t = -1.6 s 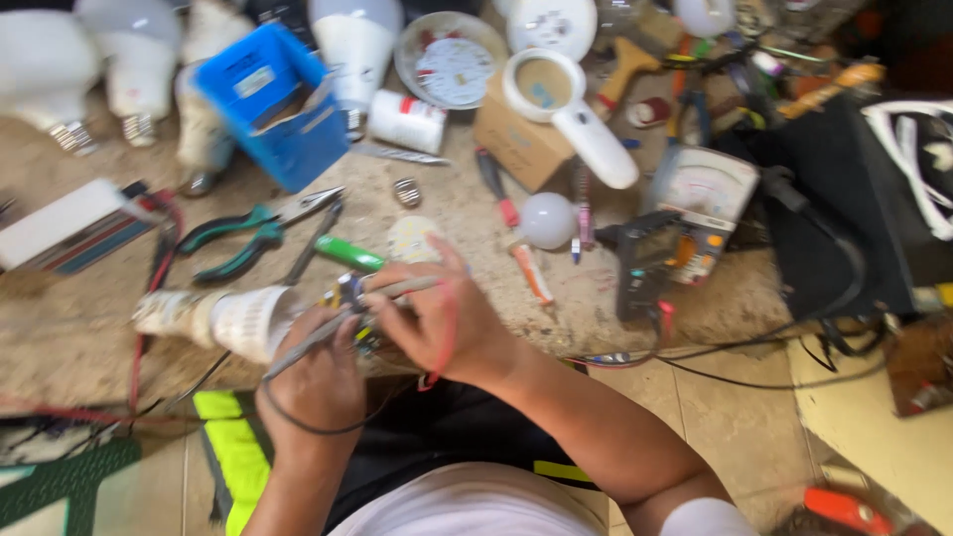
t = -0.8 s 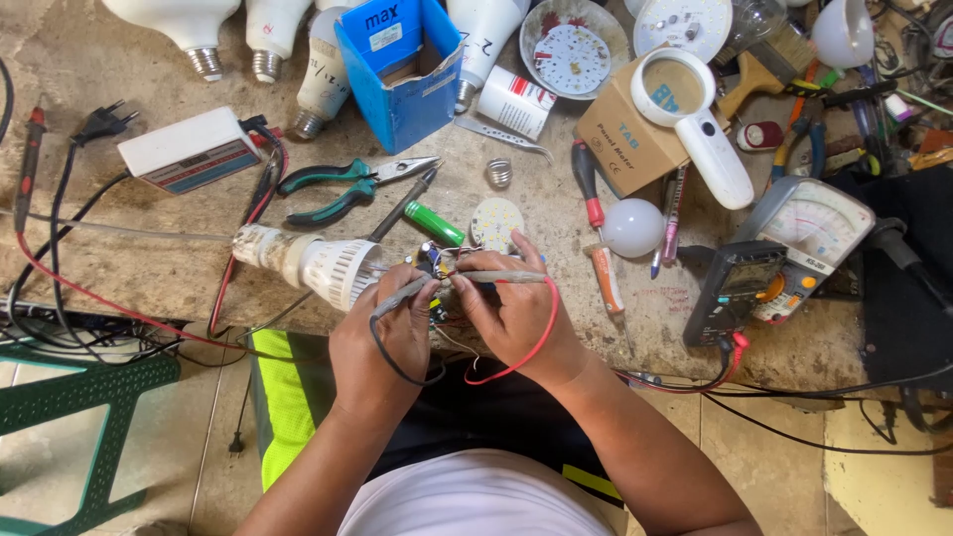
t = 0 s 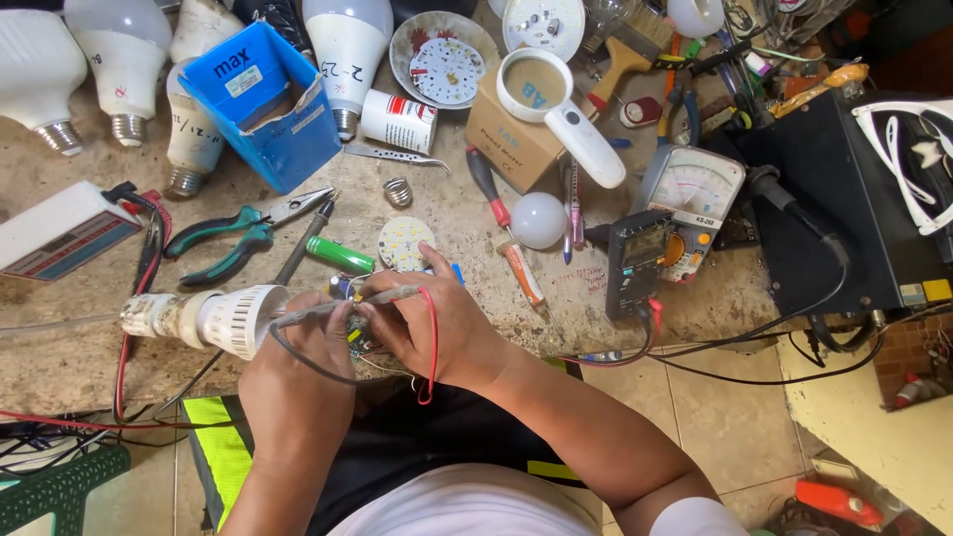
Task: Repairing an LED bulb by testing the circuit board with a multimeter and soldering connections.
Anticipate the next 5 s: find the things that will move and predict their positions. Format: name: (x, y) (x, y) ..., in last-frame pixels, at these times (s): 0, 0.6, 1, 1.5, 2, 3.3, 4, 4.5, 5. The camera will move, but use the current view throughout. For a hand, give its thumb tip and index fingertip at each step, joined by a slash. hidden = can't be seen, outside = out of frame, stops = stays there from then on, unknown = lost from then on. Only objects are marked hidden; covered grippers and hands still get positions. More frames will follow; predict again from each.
grey multimeter probe with red lead: (390, 295) (405, 291) (488, 301) (479, 278) (471, 259) stops
grey multimeter probe with black lead: (308, 313) (317, 316) (314, 343) (304, 379) (296, 368) (295, 351) (291, 363) stops
green cylindrical battery: (340, 256) (340, 256) (340, 256) (340, 256) (340, 256) (340, 256) (373, 250) (399, 228) (389, 261)
blue rectangular battery pack: (457, 274) (457, 274) (457, 274) (430, 284) hidden hidden (399, 296) stops
small LED driver circuit board: (350, 301) (350, 301) (350, 301) (322, 311) stops
left hand: (341, 306)/(327, 307) (348, 309)/(331, 311) (338, 321)/(317, 314) (333, 340)/(310, 334) (320, 335)/(309, 331) (327, 329)/(311, 335) (322, 340)/(310, 344) stops
right hand: (365, 311)/(364, 305) (360, 313)/(358, 300) (438, 275)/(419, 261) (415, 300)/(398, 294) (354, 308)/(360, 307) (356, 300)/(351, 302) (382, 228)/(376, 227) (395, 210)/(395, 204) (382, 272)/(376, 277)

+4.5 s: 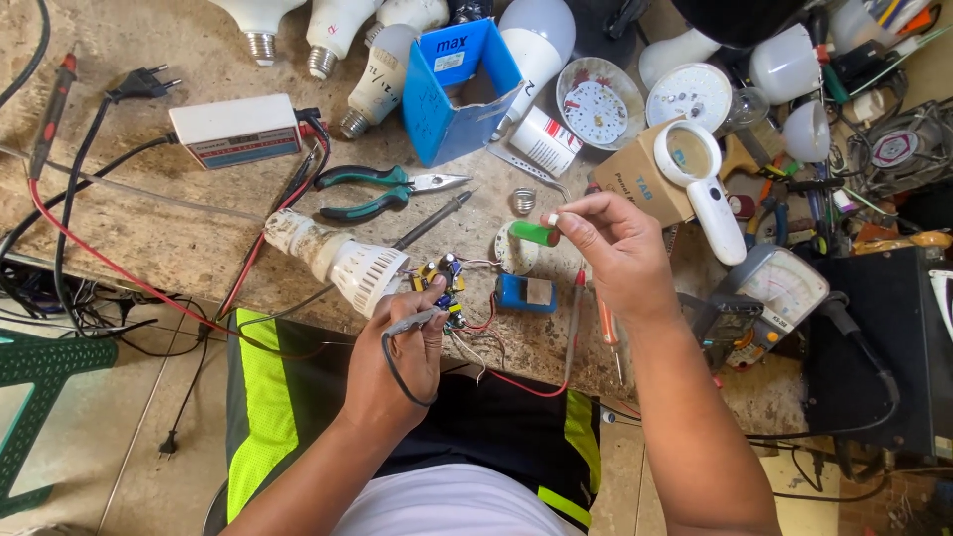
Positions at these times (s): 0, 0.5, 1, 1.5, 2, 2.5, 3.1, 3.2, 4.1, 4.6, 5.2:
grey multimeter probe with black lead: (412, 322) (411, 323) (398, 332) (392, 333) (392, 333) (386, 333) (405, 344) (405, 343) (416, 349) stops
green cylindrical battery: (533, 232) (519, 258) (515, 247) (518, 247) (525, 237) stops
blue rectangular battery pack: (527, 293) (527, 293) hidden hidden hidden (510, 285) (522, 281) (512, 280) hidden hidden hidden
left hand: (448, 308)/(434, 307) (446, 308)/(431, 309) (434, 311)/(422, 319) (430, 311)/(420, 318) (433, 315)/(420, 319) (430, 315)/(417, 320) (446, 326)/(432, 317) stops
right hand: (557, 216)/(556, 211) (523, 265)/(518, 268) (474, 288)/(475, 292) (467, 284)/(468, 290) (489, 277)/(489, 279) (485, 300)/(478, 285) (471, 319)/(468, 321) (465, 322)/(466, 323) (476, 324)/(473, 323) (496, 315)/(491, 324) (481, 327)/(471, 319)

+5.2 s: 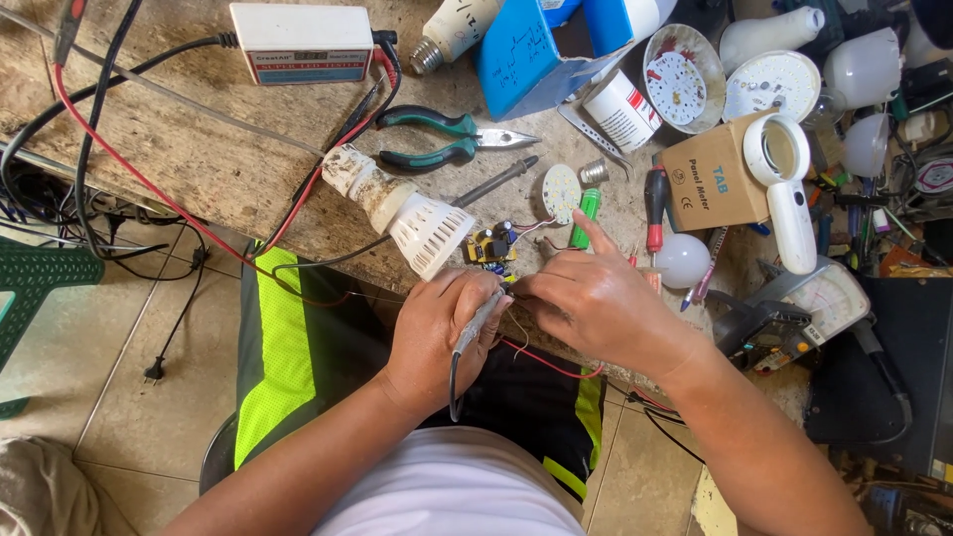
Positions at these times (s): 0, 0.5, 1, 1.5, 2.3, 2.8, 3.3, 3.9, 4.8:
grey multimeter probe with black lead: (478, 320) (479, 321) (479, 322) (482, 320) (474, 319) (476, 359) (550, 366) (544, 355) (527, 370)
small LED driver circuit board: (493, 252) (494, 251) (492, 250) (492, 251) (498, 251) (507, 255) (513, 248) (520, 240) (504, 249)
left hand: (507, 298)/(497, 289) (510, 299)/(499, 290) (510, 299)/(499, 289) (510, 298)/(501, 289) (512, 298)/(501, 288) (515, 319)/(515, 294) (552, 288)/(534, 310) (555, 275)/(537, 302) (498, 298)/(493, 315)
right hand: (538, 305)/(527, 294) (536, 299)/(519, 281) (542, 301)/(521, 285) (533, 299)/(523, 294) (543, 293)/(536, 297) (568, 273)/(563, 269) (568, 282)/(571, 270) (569, 279)/(566, 271) (534, 252)/(539, 252)

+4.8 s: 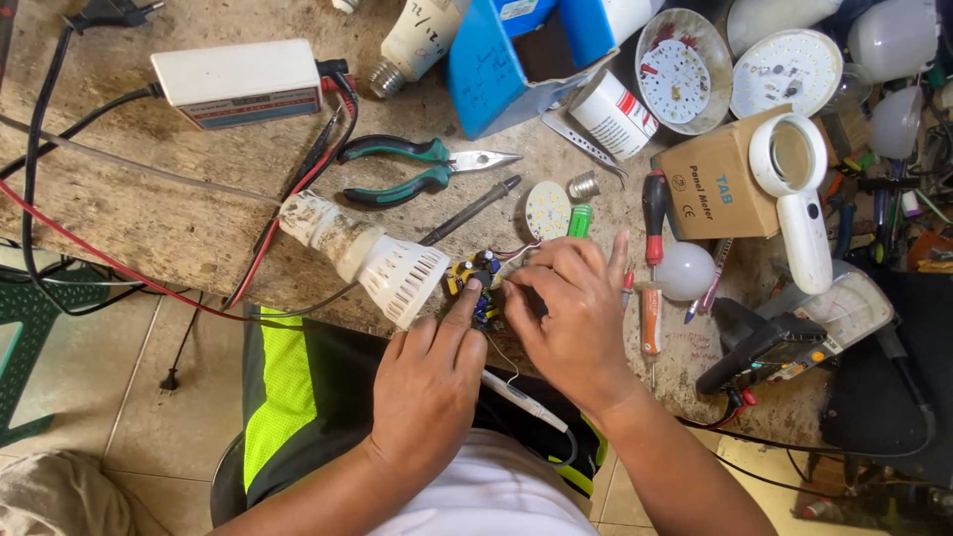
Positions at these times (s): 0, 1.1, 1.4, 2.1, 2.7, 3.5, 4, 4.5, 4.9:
green cylindrical battery: (579, 222) (579, 222) (579, 222) (579, 222) (579, 222) (574, 236) (564, 251) (563, 248) (565, 238)
left hand: (469, 341)/(466, 358) (457, 347)/(457, 343) (455, 346)/(459, 337) (457, 350)/(458, 343) (458, 345)/(455, 356) stops
right hand: (508, 287)/(514, 285) (499, 293)/(505, 294) (490, 294)/(497, 299) (494, 294)/(498, 295) (570, 265)/(571, 254) (535, 284)/(537, 281) (525, 290)/(535, 300) (518, 298)/(526, 295) (502, 291)/(500, 289)

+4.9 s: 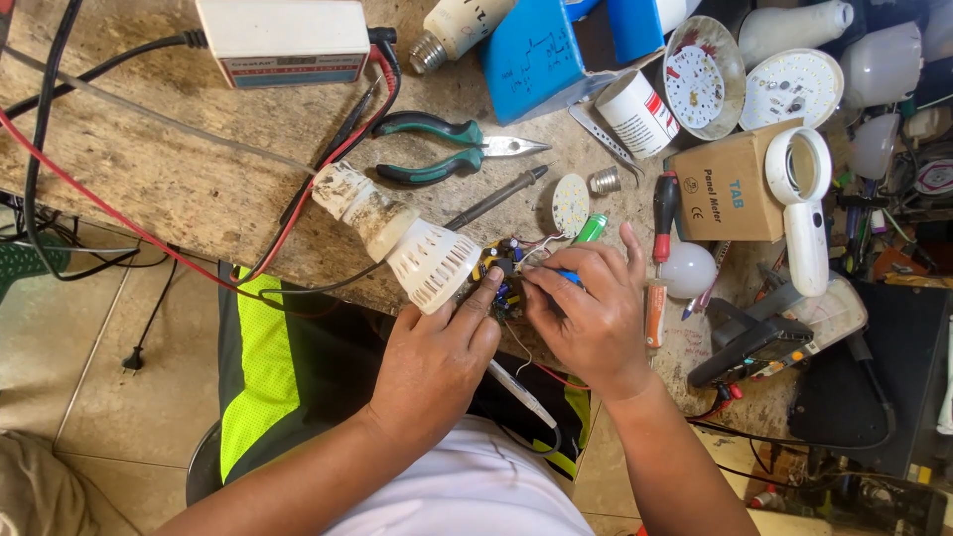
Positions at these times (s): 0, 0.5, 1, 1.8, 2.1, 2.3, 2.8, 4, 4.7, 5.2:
green cylindrical battery: (590, 231) (579, 234) (576, 238) (573, 239) (575, 236) (579, 234) (584, 226) (578, 232) (571, 231) (566, 231)
right hand: (531, 278)/(530, 276) (516, 276)/(523, 279) (520, 279)/(526, 281) (526, 278)/(523, 279) (545, 271)/(536, 273) (564, 268)/(546, 269) (582, 264)/(570, 260) (520, 277)/(529, 278) stops

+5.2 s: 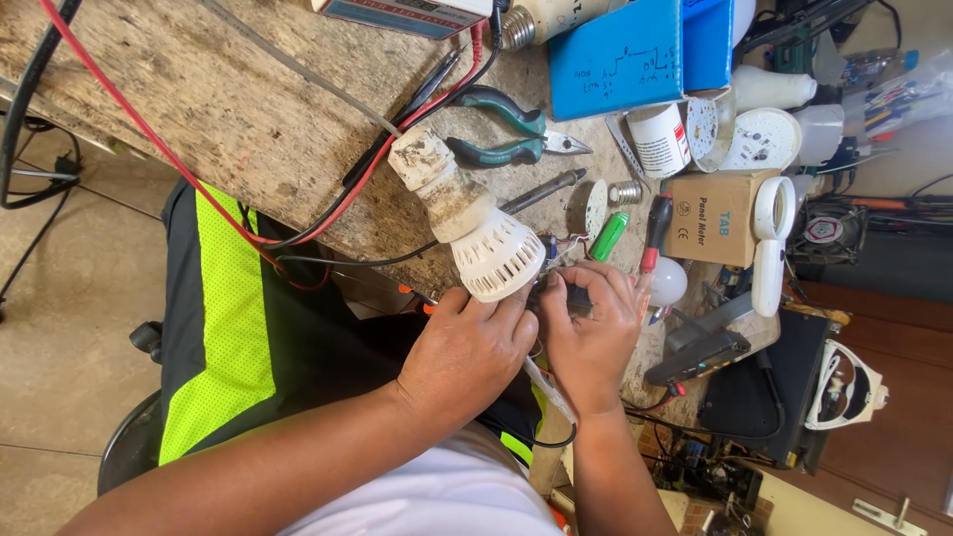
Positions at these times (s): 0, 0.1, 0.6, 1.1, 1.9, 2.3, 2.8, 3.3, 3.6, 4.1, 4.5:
blue rectangular battery pack: (578, 299) (578, 299) (578, 299) (578, 299) (578, 299) (578, 299) (578, 299) (578, 299) (578, 299) (600, 292) (615, 299)
left hand: (521, 325)/(515, 327) (519, 326)/(513, 328) (516, 331)/(513, 330) (515, 333)/(514, 328) (521, 325)/(513, 324) (522, 320)/(521, 319) (521, 322)/(522, 321) (530, 320)/(529, 326) (508, 323)/(522, 330) (500, 332)/(520, 343) (505, 325)/(520, 339)
right hand: (557, 278)/(559, 279) (558, 278)/(559, 277) (554, 278)/(553, 275) (549, 276)/(551, 275) (565, 276)/(559, 273) (558, 276)/(558, 274) (570, 281)/(566, 279) (579, 280)/(574, 281) (670, 293)/(659, 281) (608, 319)/(628, 274) (618, 323)/(636, 281)

